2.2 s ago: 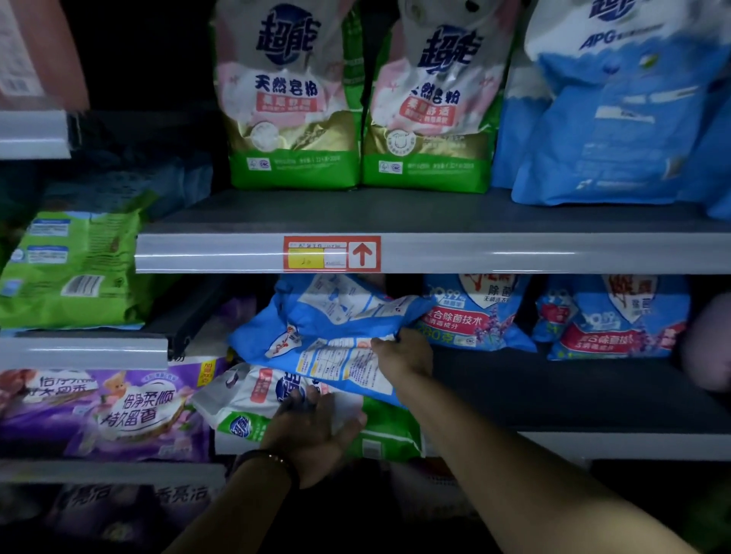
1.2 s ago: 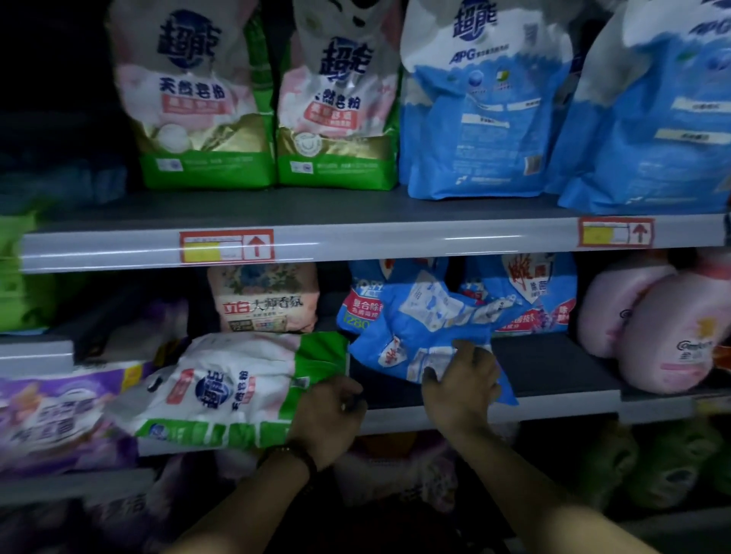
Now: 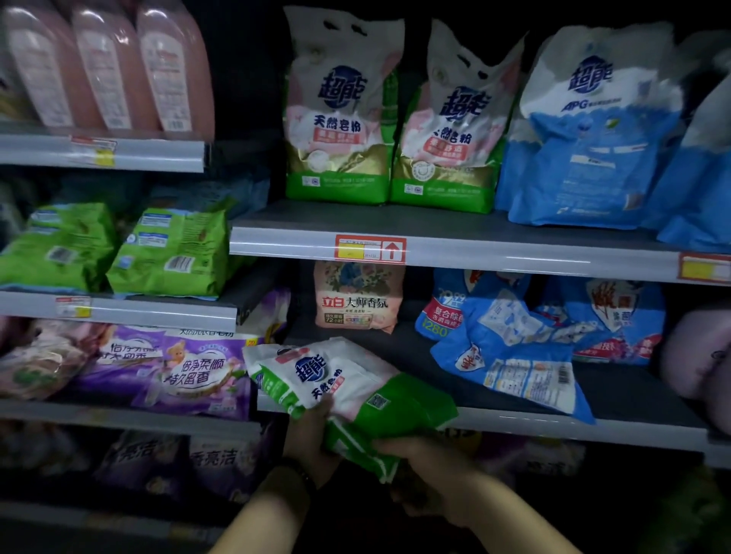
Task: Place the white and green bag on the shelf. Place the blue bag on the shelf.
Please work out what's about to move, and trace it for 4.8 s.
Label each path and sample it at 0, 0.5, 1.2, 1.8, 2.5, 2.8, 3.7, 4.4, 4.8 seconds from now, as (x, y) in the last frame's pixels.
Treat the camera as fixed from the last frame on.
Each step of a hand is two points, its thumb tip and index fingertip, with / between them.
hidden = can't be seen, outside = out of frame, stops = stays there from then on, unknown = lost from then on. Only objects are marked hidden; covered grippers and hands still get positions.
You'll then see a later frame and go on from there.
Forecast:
white and green soap powder bag: (348, 400) (346, 462) (350, 254) (342, 156) (339, 150) (333, 158) stops
left hand: (336, 399)/(345, 407) (318, 457)/(340, 449) (286, 217)/(283, 218) (357, 168)/(313, 146) (337, 181)/(318, 156) (396, 321)/(403, 304) outside outside outside
right hand: (365, 449)/(379, 463) (404, 432)/(410, 451) (409, 228)/(422, 217) (356, 174)/(403, 153) (378, 192)/(382, 187) (407, 330)/(408, 336) outside outside (516, 516)/(526, 551)

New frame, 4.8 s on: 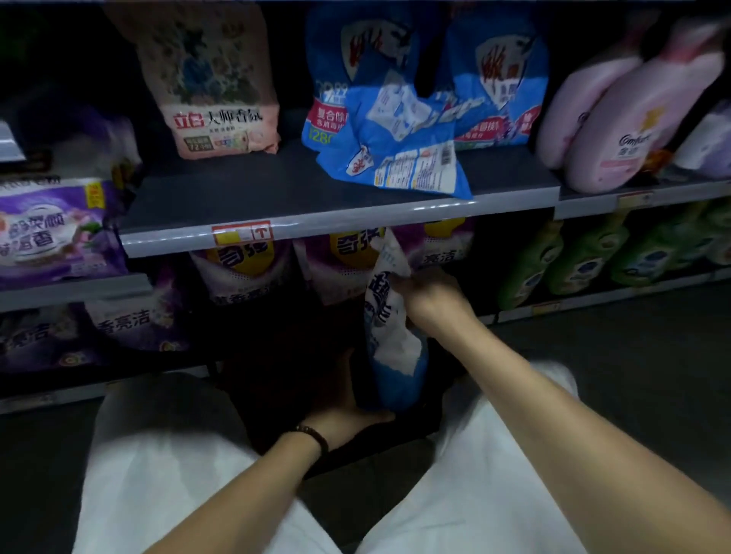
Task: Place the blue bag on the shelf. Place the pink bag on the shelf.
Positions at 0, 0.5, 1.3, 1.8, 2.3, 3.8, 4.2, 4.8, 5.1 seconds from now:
blue and white APG detergent pouch: (394, 331) (377, 272) (369, 90) outside outside hidden hidden hidden hidden
pink detergent bag: hidden hidden hidden hidden hidden (327, 378) (327, 378) (322, 377) (316, 362)
left hand: (397, 418)/(356, 344) (379, 316)/(346, 282) (348, 66)/(329, 49) outside outside (299, 378)/(298, 376) (300, 386)/(302, 381) (300, 390)/(299, 396) (301, 398)/(298, 383)
right hand: (394, 277)/(401, 300) (341, 141)/(366, 190) (427, 191)/(461, 108) outside outside (345, 381)/(348, 385) (348, 387)/(351, 367) (343, 368)/(340, 360) (349, 334)/(350, 344)

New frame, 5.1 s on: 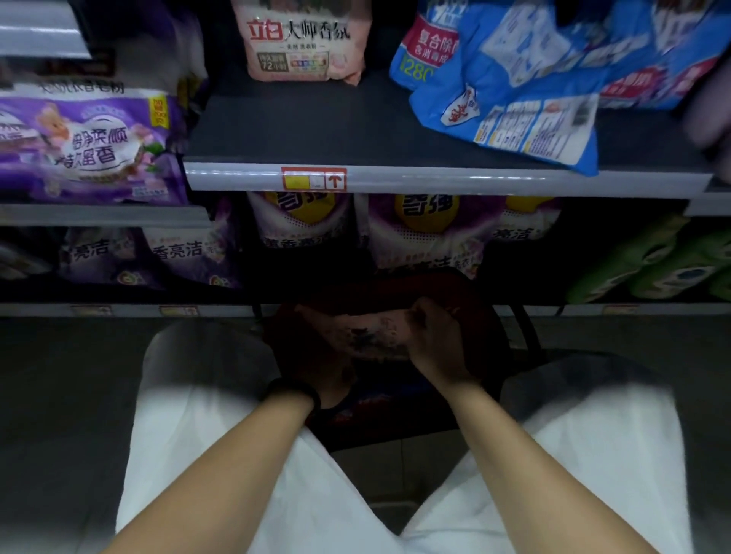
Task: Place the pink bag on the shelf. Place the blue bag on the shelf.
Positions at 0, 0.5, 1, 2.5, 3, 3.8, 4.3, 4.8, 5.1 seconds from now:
pink detergent bag: (371, 334) (429, 326) (358, 267) (305, 21) (309, 35) stops
blue detergent powder bag: hidden hidden hidden hidden hidden (374, 385) (374, 385) (379, 374) (382, 353)
left hand: (351, 368)/(348, 350) (459, 388)/(438, 342) (326, 291)/(333, 286) (289, 71)/(245, 65) (305, 124)/(312, 103) (336, 359)/(340, 356) (345, 365)/(348, 369) (346, 360)/(348, 366) (359, 349)/(352, 375)
right hand: (415, 313)/(414, 324) (483, 264)/(472, 245) (444, 240)/(453, 245) (362, 80)/(369, 64) (364, 108)/(356, 84) (406, 382)/(400, 372) (411, 379)/(407, 368) (409, 370)/(404, 363) (427, 334)/(424, 350)

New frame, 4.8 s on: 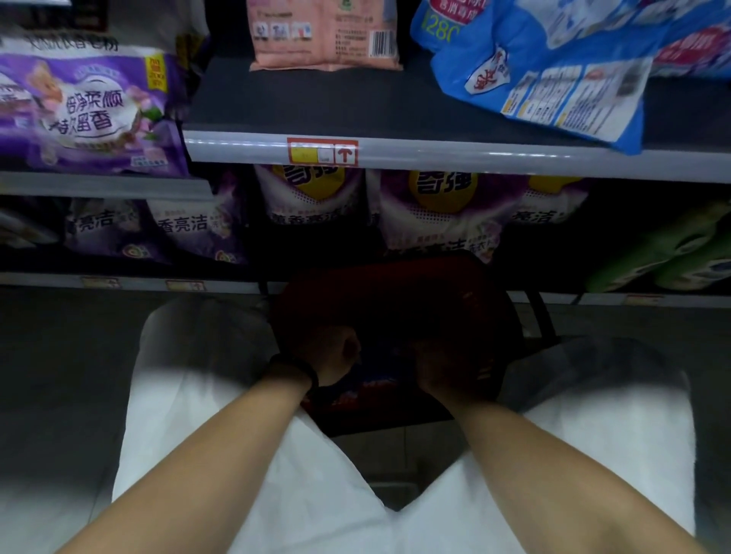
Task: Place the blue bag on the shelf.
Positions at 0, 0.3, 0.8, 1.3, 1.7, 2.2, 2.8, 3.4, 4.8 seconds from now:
blue detergent powder bag: (385, 360) (389, 341) (488, 293) (504, 223) (554, 8) (518, 1) (515, 9) stops
blue detergent powder bag: hidden (387, 389) (387, 389) (387, 389) (387, 389) (387, 389) (387, 389) (387, 389) (536, 293)
left hand: (352, 345)/(354, 350) (366, 335)/(357, 360) (516, 400)/(480, 325) (466, 247)/(452, 228) (524, 57)/(526, 44) (485, 82)/(442, 72) (417, 289)/(415, 295) (369, 362)/(369, 365) (422, 335)/(426, 280)
right hand: (417, 356)/(411, 349) (438, 322)/(433, 338) (535, 225)/(528, 259) (577, 237)/(585, 228) (539, 149)/(607, 89) (545, 107)/(581, 51) (424, 285)/(423, 279) (417, 373)/(418, 362) outside

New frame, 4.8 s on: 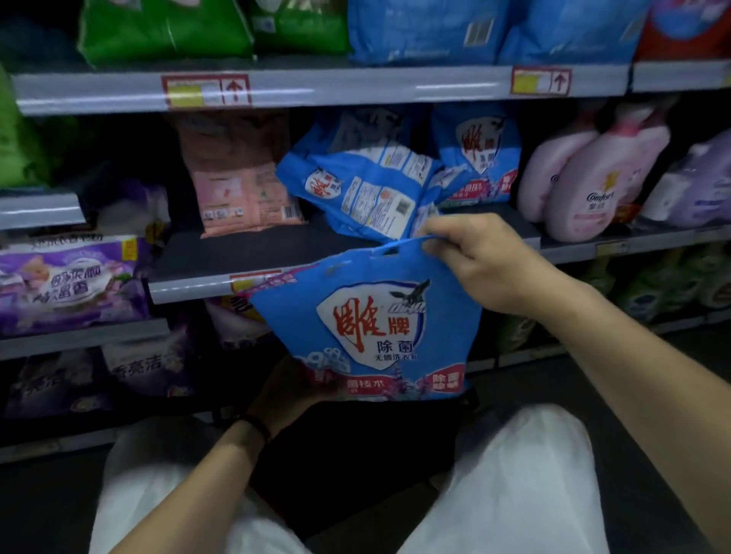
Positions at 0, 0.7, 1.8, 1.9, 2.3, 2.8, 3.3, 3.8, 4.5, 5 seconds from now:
blue detergent powder bag: (425, 212) (425, 212) (425, 212) (425, 212) (425, 212) (425, 212) (425, 212) (425, 212) (390, 189) (394, 198)
blue detergent powder bag: (360, 185) (360, 185) (360, 185) (360, 185) (360, 185) (360, 185) (356, 188) (318, 183) (264, 189) (252, 197)
blue detergent powder bag: (371, 326) (462, 282) (484, 168) (482, 170) (482, 164) (489, 170) stops
left hand: (340, 391)/(335, 349) (437, 315)/(411, 305) (460, 173)/(465, 180) (456, 176)/(462, 179) (451, 173)/(455, 176) (464, 187)/(464, 188) (364, 212)/(354, 219) (299, 193)/(296, 196) (317, 230)/(331, 203) (271, 242)/(305, 224)
right hand: (423, 241)/(428, 257) (530, 276)/(547, 261) (523, 190)/(538, 179) (520, 193)/(545, 184) (474, 202)/(505, 188) (464, 216)/(472, 205) (386, 218)/(400, 212) (336, 238)/(342, 217) (353, 225)/(351, 206) (381, 228)/(381, 218)

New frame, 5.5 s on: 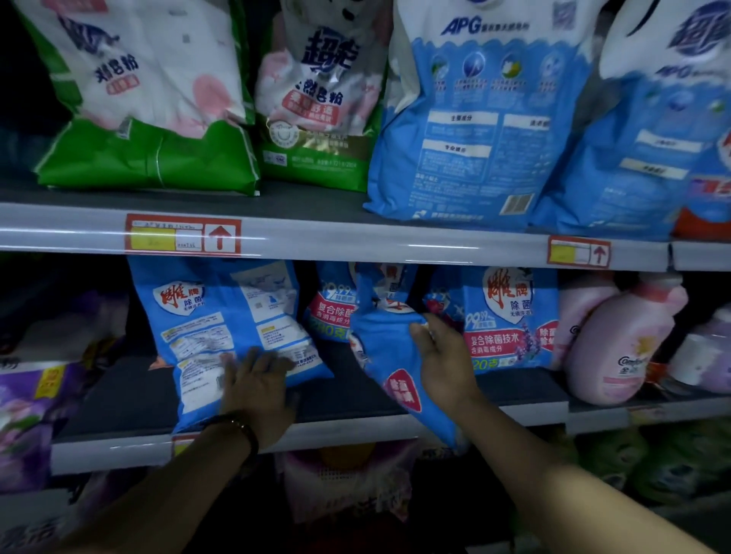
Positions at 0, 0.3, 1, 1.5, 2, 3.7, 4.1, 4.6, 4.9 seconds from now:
blue detergent powder bag: (402, 354) (382, 393) (390, 401) (396, 364) (377, 315) stops
blue detergent powder bag: (226, 331) (219, 334) (219, 334) (219, 334) (219, 334) (229, 331) (226, 338) (188, 354) (225, 366)
left hand: (305, 391)/(296, 365) (348, 417)/(318, 355) (346, 371)/(338, 371) (383, 406)/(360, 366) (360, 338)/(340, 314) (232, 376)/(153, 376) (232, 368)/(217, 355) (235, 395)/(204, 400) (273, 430)/(241, 435)
right hand: (417, 322)/(413, 340) (421, 335)/(399, 337) (439, 428)/(437, 373) (434, 407)/(437, 374) (412, 333)/(421, 322) (304, 406)/(314, 375) (255, 434)/(275, 379) unknown

